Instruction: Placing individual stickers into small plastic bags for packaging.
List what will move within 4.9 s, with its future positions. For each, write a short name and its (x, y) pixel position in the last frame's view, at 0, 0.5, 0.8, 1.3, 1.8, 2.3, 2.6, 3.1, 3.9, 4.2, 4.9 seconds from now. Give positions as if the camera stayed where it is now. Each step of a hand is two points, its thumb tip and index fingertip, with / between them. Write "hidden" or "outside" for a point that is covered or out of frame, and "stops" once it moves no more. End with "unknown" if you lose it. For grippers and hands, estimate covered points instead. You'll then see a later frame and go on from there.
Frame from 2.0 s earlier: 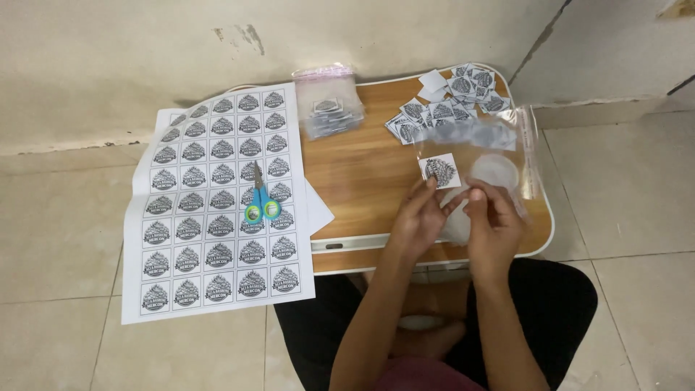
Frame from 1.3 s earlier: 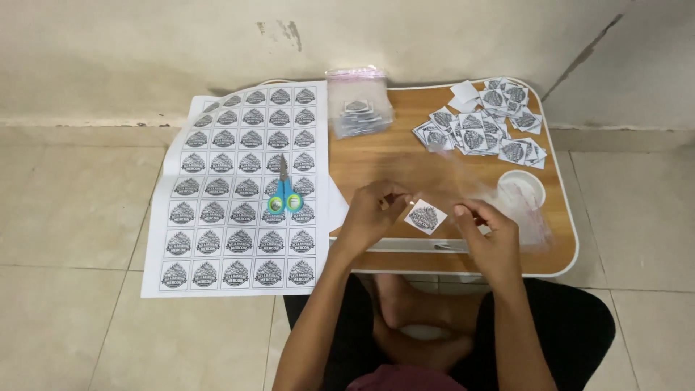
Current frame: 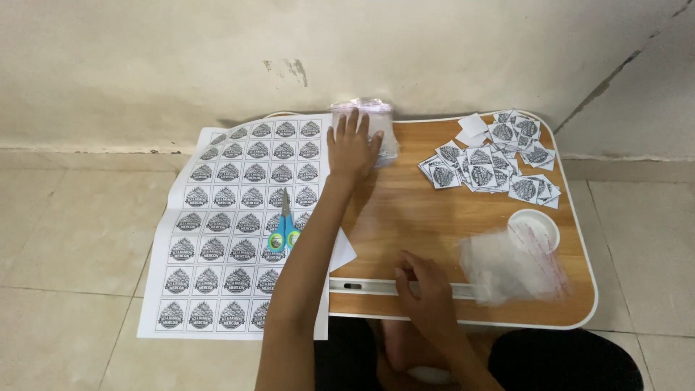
small clear plastic bag: hidden hidden hidden (541, 281) (499, 277) (487, 289) (489, 285) (498, 288) (469, 273) (463, 272) (474, 270)
left hand: (380, 133)/(363, 115) (403, 139)/(382, 106) (445, 220)/(441, 202) (474, 259)/(457, 256) (453, 246)/(455, 249) (454, 259)/(454, 258) (457, 261)/(458, 260) (459, 260)/(463, 257) (452, 259)/(450, 250) (442, 248)/(447, 249) (434, 256)/(455, 249)
right hand: (398, 275)/(401, 254) (405, 279)/(405, 267) (442, 302)/(438, 295) (544, 304)/(526, 299) (554, 276)/(540, 261) (521, 291)/(519, 282) (513, 288)/(533, 270) (538, 275)/(528, 287) (498, 264)/(497, 257) (503, 271)/(482, 254) (542, 282)/(496, 240)

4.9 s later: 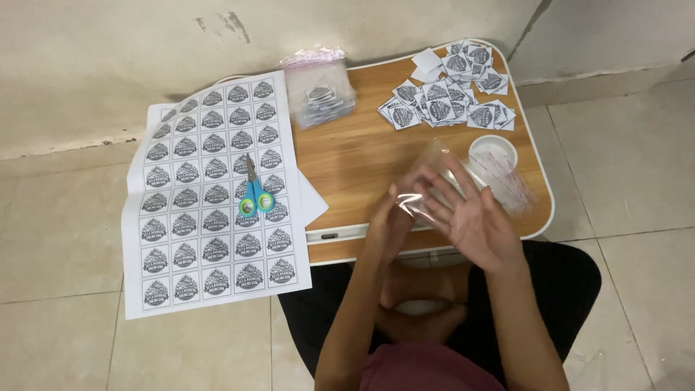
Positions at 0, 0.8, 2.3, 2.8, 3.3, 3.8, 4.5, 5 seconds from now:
small clear plastic bag: (431, 189) (411, 192) (401, 170) (404, 170) (401, 171) (400, 172) (410, 165) (412, 163)
square printed logo sticker: hidden hidden (474, 157) (430, 182) (407, 177) (402, 176) (403, 167) (404, 159)
left hand: (394, 184)/(414, 176) (380, 170)/(383, 147) (370, 149)/(371, 131) (370, 149)/(372, 130) (374, 151)/(379, 125) (374, 151)/(381, 124) (378, 151)/(391, 120) (383, 155)/(396, 125)
right hand: (487, 184)/(447, 157) (461, 184)/(410, 176) (477, 165)/(494, 167) (448, 186)/(436, 190) (426, 183)/(410, 185) (470, 181)/(431, 185) (461, 185)/(423, 176) (460, 180)/(421, 171)

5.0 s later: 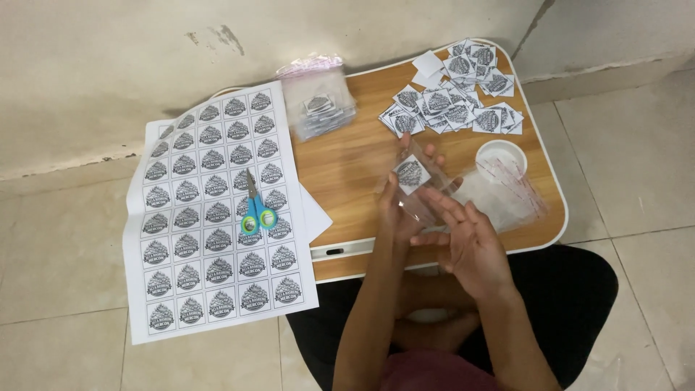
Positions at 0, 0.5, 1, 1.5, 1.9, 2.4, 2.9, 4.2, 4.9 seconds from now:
small clear plastic bag: (419, 180) (417, 182) (420, 182) (428, 184) (463, 186) (460, 184) (461, 166) (373, 118) (317, 92)
square printed logo sticker: (410, 174) (409, 171) (411, 168) (418, 171) (445, 179) (442, 182) (422, 170) (385, 142) (327, 101)
left hand: (388, 171)/(401, 139) (390, 171)/(403, 138) (391, 175)/(405, 137) (400, 172)/(408, 133) (422, 171)/(428, 157) (431, 174)/(436, 164) (423, 166)/(422, 159) (343, 134)/(350, 132) (294, 100)/(290, 99)
right hand: (471, 200)/(429, 189) (471, 197)/(431, 187) (468, 194)/(432, 183) (445, 198)/(439, 182) (495, 186)/(483, 176) (487, 186)/(468, 185) (515, 185)/(521, 154) (507, 196)/(507, 177) (520, 186)/(515, 168)

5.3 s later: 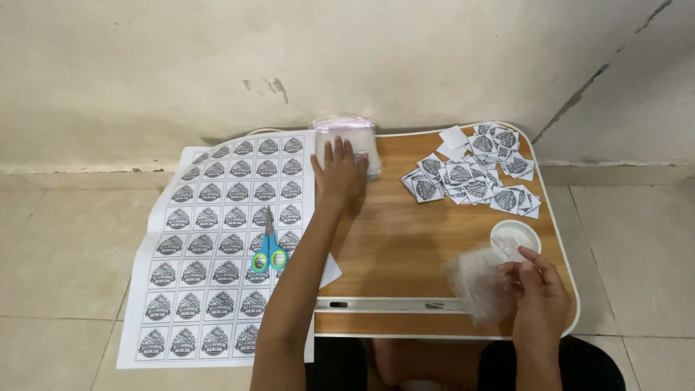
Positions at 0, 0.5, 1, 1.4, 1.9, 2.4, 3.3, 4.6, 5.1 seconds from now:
small clear plastic bag: hidden hidden (490, 278) (490, 274) (493, 276) (482, 278) (451, 303) (460, 295) (456, 301)
left hand: (363, 156)/(345, 141) (402, 239)/(387, 206) (410, 246)/(395, 213) (411, 247)/(395, 214) (420, 251)/(417, 229) (489, 301)/(480, 282) (456, 288)/(452, 297) (450, 294)/(439, 288) (453, 300)/(456, 299)
right hand: (525, 266)/(521, 250) (526, 283)/(549, 265) (509, 279)/(523, 270) (511, 282)/(519, 282) (503, 287)/(514, 268) (500, 299)/(490, 289) (476, 313)/(468, 299) (484, 305)/(477, 300) (464, 307)/(477, 291)

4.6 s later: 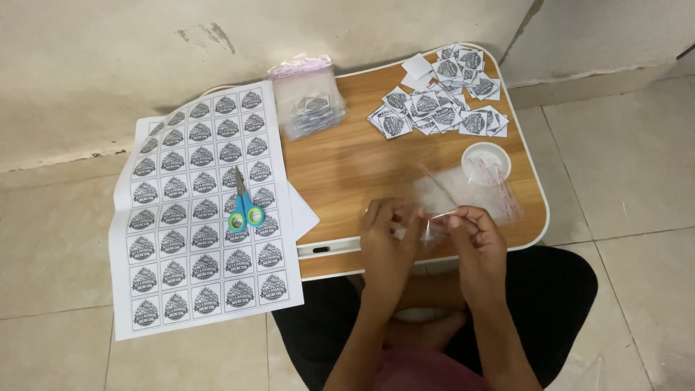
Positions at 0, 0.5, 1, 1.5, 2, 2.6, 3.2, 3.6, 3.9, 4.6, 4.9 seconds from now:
small clear plastic bag: (432, 212) (429, 218) (418, 202) (423, 199) (418, 200) (407, 179) (434, 204) (456, 205) (474, 216) (439, 227) (440, 226)
left hand: (421, 211)/(411, 207) (424, 217)/(427, 215) (437, 222)/(431, 220) (446, 218)/(426, 212) (412, 210)/(411, 217) (421, 199)/(416, 203) (441, 209)/(436, 212) (464, 225)/(456, 221) (472, 240)/(467, 240) (424, 229)/(421, 192) (428, 244)/(435, 238)
right hand: (455, 217)/(449, 214) (437, 223)/(449, 206) (447, 215)/(446, 212) (453, 214)/(440, 209) (434, 221)/(443, 200) (472, 214)/(437, 198) (488, 224)/(473, 221) (512, 225)/(466, 189) (539, 235)/(476, 184) (500, 230)/(441, 191) (501, 232)/(447, 189)

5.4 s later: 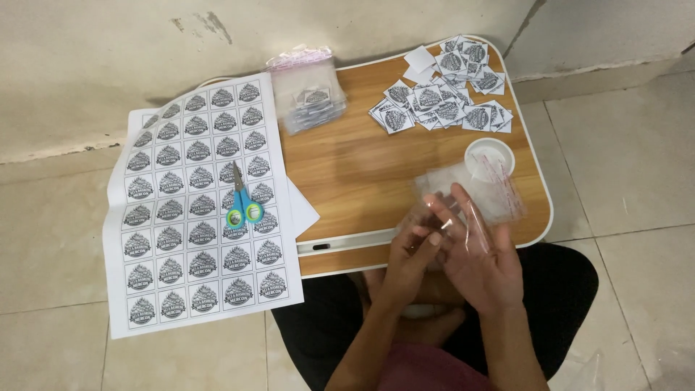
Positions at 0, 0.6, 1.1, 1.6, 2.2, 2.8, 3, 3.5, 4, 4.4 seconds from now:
small clear plastic bag: (445, 220) (410, 177) (402, 166) (398, 163) (398, 164) (406, 164) (405, 165) (409, 168) (420, 164) (451, 178)
square printed logo sticker: hidden hidden hidden hidden (451, 173) (413, 169) (409, 167) (404, 157) (416, 149) (441, 173)
left hand: (438, 238)/(443, 214) (373, 149)/(379, 130) (367, 143)/(375, 129) (372, 145)/(375, 125) (368, 140)/(375, 124) (381, 148)/(387, 117) (379, 150)/(394, 114) (386, 153)/(412, 114) (401, 159)/(423, 133) (425, 153)/(429, 149)
right hand: (511, 226)/(456, 185) (491, 203)/(482, 204) (448, 97)/(431, 78) (435, 97)/(435, 95) (464, 178)/(466, 169) (443, 198)/(425, 175) (439, 209)/(422, 175) (430, 212)/(419, 170) (437, 181)/(432, 160) (469, 196)/(457, 180)

